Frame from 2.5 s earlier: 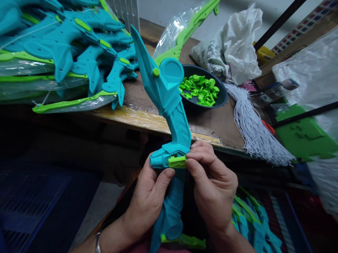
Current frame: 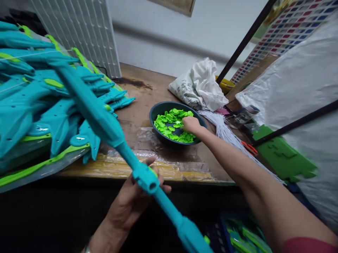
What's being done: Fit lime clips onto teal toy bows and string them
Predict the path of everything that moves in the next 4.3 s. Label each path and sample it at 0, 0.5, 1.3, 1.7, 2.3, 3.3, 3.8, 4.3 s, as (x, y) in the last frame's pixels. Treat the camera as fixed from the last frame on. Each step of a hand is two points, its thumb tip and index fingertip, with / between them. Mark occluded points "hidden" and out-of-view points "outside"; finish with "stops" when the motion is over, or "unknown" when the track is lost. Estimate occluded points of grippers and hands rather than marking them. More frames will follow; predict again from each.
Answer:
teal toy bow with lime limbs: (145, 177) (162, 183) (169, 201) (169, 207) (166, 206) (174, 249) (173, 252) (174, 252)
left hand: (145, 176)/(151, 158) (163, 188)/(162, 174) (176, 208)/(168, 191) (174, 214)/(167, 198) (169, 216)/(164, 195) outside/(175, 234) outside/(174, 236) outside/(176, 236)
right hand: (179, 125)/(181, 122) (179, 127)/(182, 125) (178, 133)/(180, 132) (176, 131)/(177, 128) (172, 126)/(172, 122) outside/(173, 246) outside outside

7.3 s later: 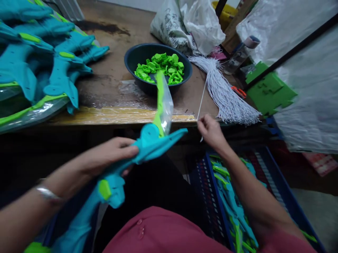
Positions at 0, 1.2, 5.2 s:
teal toy bow with lime limbs: (110, 186) (162, 210) (150, 195)
lime plastic clip: (105, 189) hidden (150, 201)
white bow string: (201, 104) (154, 168) (151, 150)
left hand: (143, 148)/(142, 150) (153, 212)/(150, 202) outside/(35, 182)
right hand: (198, 123)/(195, 124) (169, 158)/(160, 158) (154, 150)/(157, 149)

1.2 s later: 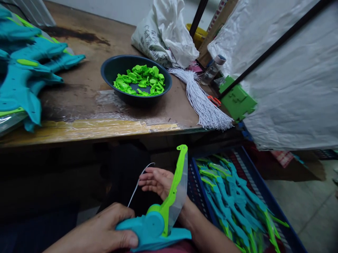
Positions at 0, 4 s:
teal toy bow with lime limbs: (148, 232) (131, 218)
white bow string: (137, 184) (131, 167)
left hand: (136, 238)/(134, 225) outside
right hand: (153, 171)/(144, 171) (133, 168)/(138, 164)

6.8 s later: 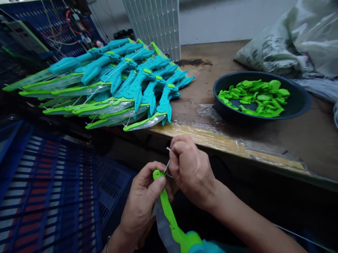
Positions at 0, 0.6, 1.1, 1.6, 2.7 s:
teal toy bow with lime limbs: (193, 245) (192, 237) (192, 235) (193, 235) (194, 244)
white bow string: (167, 166) (258, 222) (255, 217) (257, 216) (264, 226)
left hand: (165, 176)/(164, 170) (168, 175)/(172, 178) (168, 170)/(171, 178) (171, 172)/(172, 178) (170, 172)/(173, 179)
right hand: (174, 151)/(171, 156) (171, 173)/(172, 177) (175, 175)/(169, 180) (174, 171)/(173, 178) (172, 180)/(166, 176)

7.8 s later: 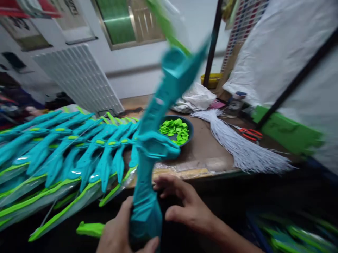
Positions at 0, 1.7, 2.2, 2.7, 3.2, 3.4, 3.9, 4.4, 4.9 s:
teal toy bow with lime limbs: hidden (146, 241) (139, 221) (134, 207) (131, 197) (128, 200) (136, 211) (132, 221) (132, 226)
lime plastic clip: hidden hidden hidden hidden hidden (165, 143) (143, 212) (135, 224) (133, 229)

